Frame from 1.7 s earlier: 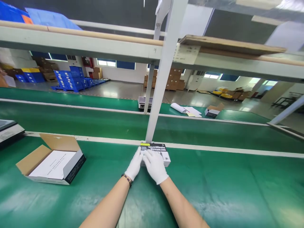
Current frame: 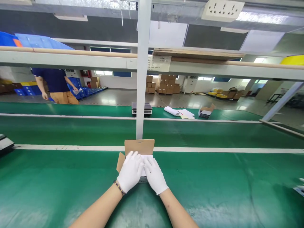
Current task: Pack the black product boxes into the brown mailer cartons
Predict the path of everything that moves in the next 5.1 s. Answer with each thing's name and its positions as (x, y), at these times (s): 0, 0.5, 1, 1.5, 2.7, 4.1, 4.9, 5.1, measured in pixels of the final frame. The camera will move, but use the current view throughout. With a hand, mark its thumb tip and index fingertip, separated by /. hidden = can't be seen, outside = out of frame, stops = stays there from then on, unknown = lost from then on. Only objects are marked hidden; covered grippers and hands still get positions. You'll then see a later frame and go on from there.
black and white product box: (138, 163) (137, 161) (136, 162) (136, 155) (134, 154) (194, 155) (224, 160) (233, 161)
black and white product box: outside outside outside outside outside outside (95, 170) (129, 168)
left hand: (140, 163)/(142, 160) (146, 172)/(147, 166) (143, 172)/(147, 162) (130, 156)/(127, 151) (129, 156)/(128, 148) (131, 158)/(135, 157) (114, 174)/(114, 176) (141, 180)/(139, 178)
right hand: (146, 165)/(141, 159) (144, 162)/(141, 154) (148, 156)/(147, 157) (146, 157)/(145, 152) (139, 161)/(137, 166) (172, 161)/(170, 155) (146, 165)/(146, 161) (152, 162)/(149, 156)

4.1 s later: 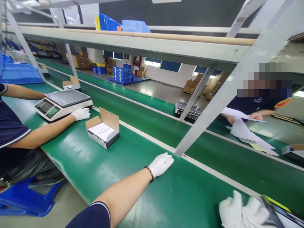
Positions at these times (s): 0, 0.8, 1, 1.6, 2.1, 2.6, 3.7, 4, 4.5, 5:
black and white product box: (283, 216) outside outside outside outside outside outside outside hidden hidden
black and white product box: (103, 132) (148, 156) (182, 174) (183, 172) (184, 171) (187, 174) (184, 163) (184, 163) (183, 161) (181, 160)
left hand: (173, 160)/(176, 161) (158, 167)/(155, 168) (185, 192)/(179, 186) (164, 162)/(154, 147) (187, 195)/(186, 179) (190, 191)/(191, 176) (170, 162)/(170, 156) (170, 159)/(171, 156) (167, 158)/(164, 146) (168, 158)/(166, 148)
right hand: (225, 195)/(223, 184) (189, 178)/(185, 171) (201, 181)/(193, 169) (183, 175)/(180, 169) (186, 173)/(195, 165) (197, 177)/(193, 174) (189, 170)/(185, 164) (188, 173)/(185, 166) (179, 169)/(174, 166) (181, 166)/(177, 162)

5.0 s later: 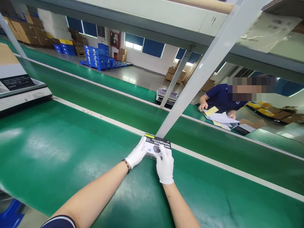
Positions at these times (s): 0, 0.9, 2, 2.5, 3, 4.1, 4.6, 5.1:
black and white product box: (157, 147) hidden hidden outside stops
black and white product box: (12, 76) (12, 76) (86, 146) (160, 167) (165, 177) (155, 169) (154, 167) (154, 166)
left hand: (147, 146)/(146, 136) (154, 157)/(156, 154) (106, 153)/(108, 148) (156, 182)/(153, 160) (156, 156)/(157, 152) (162, 171)/(155, 162) unknown
right hand: (159, 152)/(156, 148) (161, 161)/(163, 157) (155, 158)/(153, 156) (167, 156)/(161, 153) (164, 170)/(166, 170) (189, 182)/(187, 178) (182, 177)/(176, 175) (158, 162)/(157, 163)

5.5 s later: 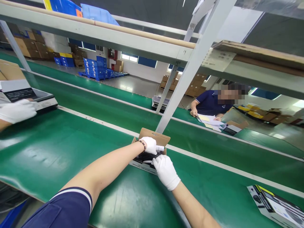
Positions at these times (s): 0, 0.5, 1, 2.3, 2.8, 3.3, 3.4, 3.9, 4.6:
black and white product box: (149, 155) (149, 154) (149, 156) (152, 154) (153, 152) (154, 153) (154, 156) (155, 147) (154, 147)
left hand: (156, 155)/(152, 150) (154, 153)/(150, 151) (157, 160)/(157, 154) (159, 171)/(156, 160) (158, 173)/(157, 161) (154, 172)/(160, 158) (156, 172)/(162, 159) (148, 145)/(146, 142) (145, 145)/(147, 142)
right hand: (156, 160)/(154, 163) (158, 161)/(152, 157) (159, 166)/(152, 165) (161, 155)/(158, 149) (157, 158)/(154, 157) unknown

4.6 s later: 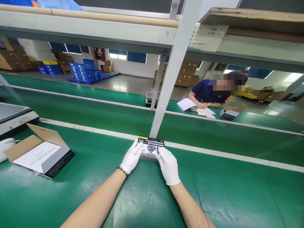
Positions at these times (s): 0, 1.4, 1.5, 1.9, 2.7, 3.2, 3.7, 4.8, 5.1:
black and white product box: (151, 149) (146, 147) (146, 148) (166, 162) (236, 184) outside stops
black and white product box: (42, 156) (42, 156) (42, 156) (42, 156) (44, 157) (155, 160) (152, 157) stops
left hand: (141, 148)/(143, 143) (143, 148)/(142, 138) (143, 148)/(142, 138) (148, 154)/(154, 156) (65, 159)/(69, 160) (160, 167)/(163, 162) (156, 161)/(159, 150) (160, 173)/(160, 164) (159, 176)/(159, 161)
right hand: (158, 155)/(157, 148) (152, 153)/(148, 156) (153, 151)/(151, 150) (152, 159)/(151, 157) (160, 163)/(158, 157) (175, 158)/(167, 149) (163, 158)/(159, 150) (160, 160)/(157, 154) (171, 139)/(169, 134)

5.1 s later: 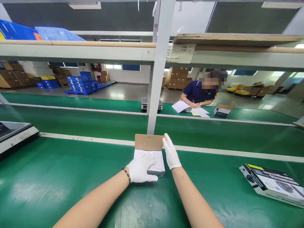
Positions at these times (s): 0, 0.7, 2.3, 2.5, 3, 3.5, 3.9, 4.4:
black and white product box: (149, 159) (149, 154) (148, 153) (149, 152) (167, 164) (207, 174) (263, 187) hidden
black and white product box: (7, 116) (7, 116) (7, 116) (7, 116) (7, 116) (41, 158) (133, 174) (147, 169)
left hand: (157, 179)/(156, 164) (141, 155)/(137, 148) (141, 154)/(137, 145) (141, 154)/(137, 145) (147, 163)/(152, 159) (67, 157)/(63, 156) (152, 183)/(152, 176) (161, 168)/(163, 163)
right hand: (164, 141)/(163, 137) (159, 158)/(157, 153) (151, 158)/(148, 161) (152, 158)/(149, 160) (150, 165)/(150, 162) (165, 166)/(163, 159) (164, 166)/(161, 158) unknown

